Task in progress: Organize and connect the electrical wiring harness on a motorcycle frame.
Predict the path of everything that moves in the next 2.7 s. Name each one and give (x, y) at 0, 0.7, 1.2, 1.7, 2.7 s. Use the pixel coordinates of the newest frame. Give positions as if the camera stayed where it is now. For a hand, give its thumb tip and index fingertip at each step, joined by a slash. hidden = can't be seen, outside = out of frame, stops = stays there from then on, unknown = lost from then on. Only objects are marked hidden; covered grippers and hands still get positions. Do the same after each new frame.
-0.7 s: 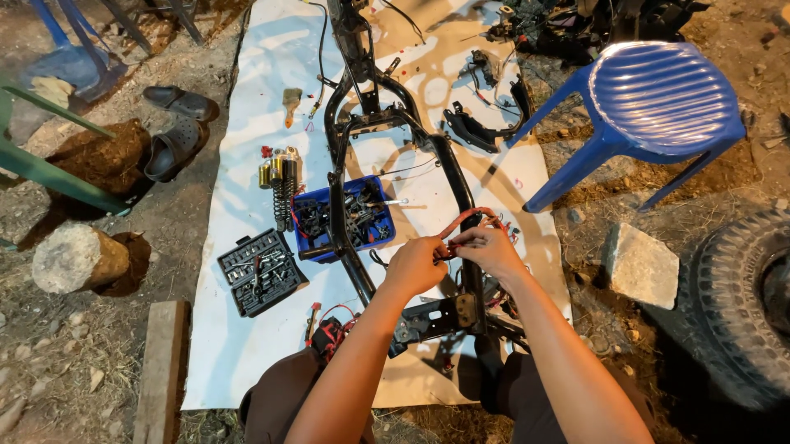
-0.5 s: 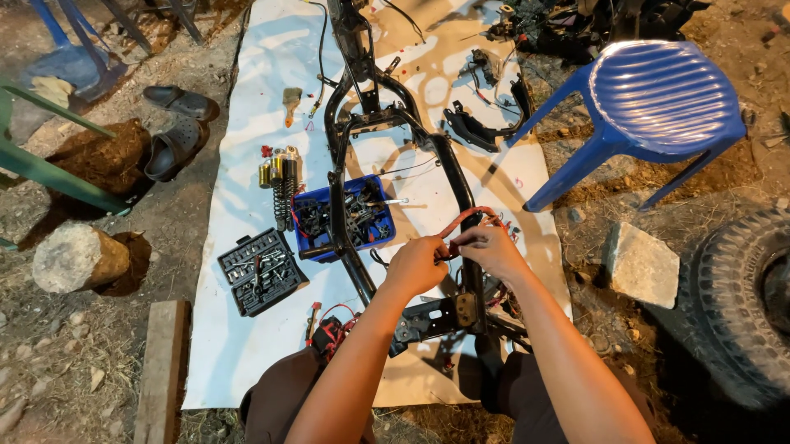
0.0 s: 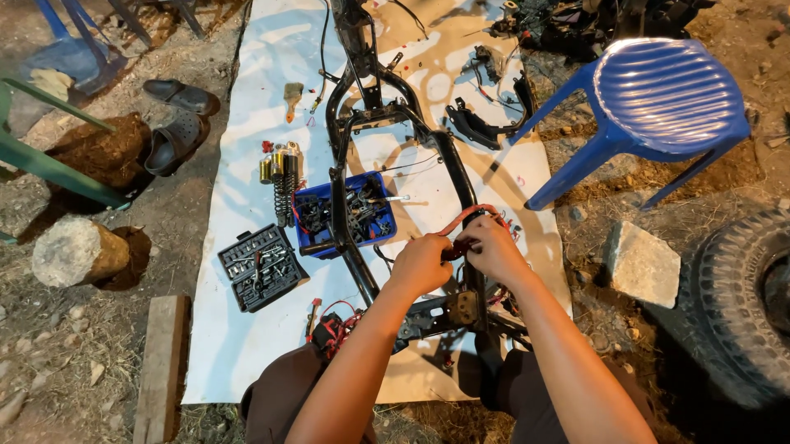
right hand: (469, 252)/(458, 239) (466, 256)/(457, 241) (453, 262)/(451, 247) (467, 263)/(450, 241) (469, 245)/(472, 237)

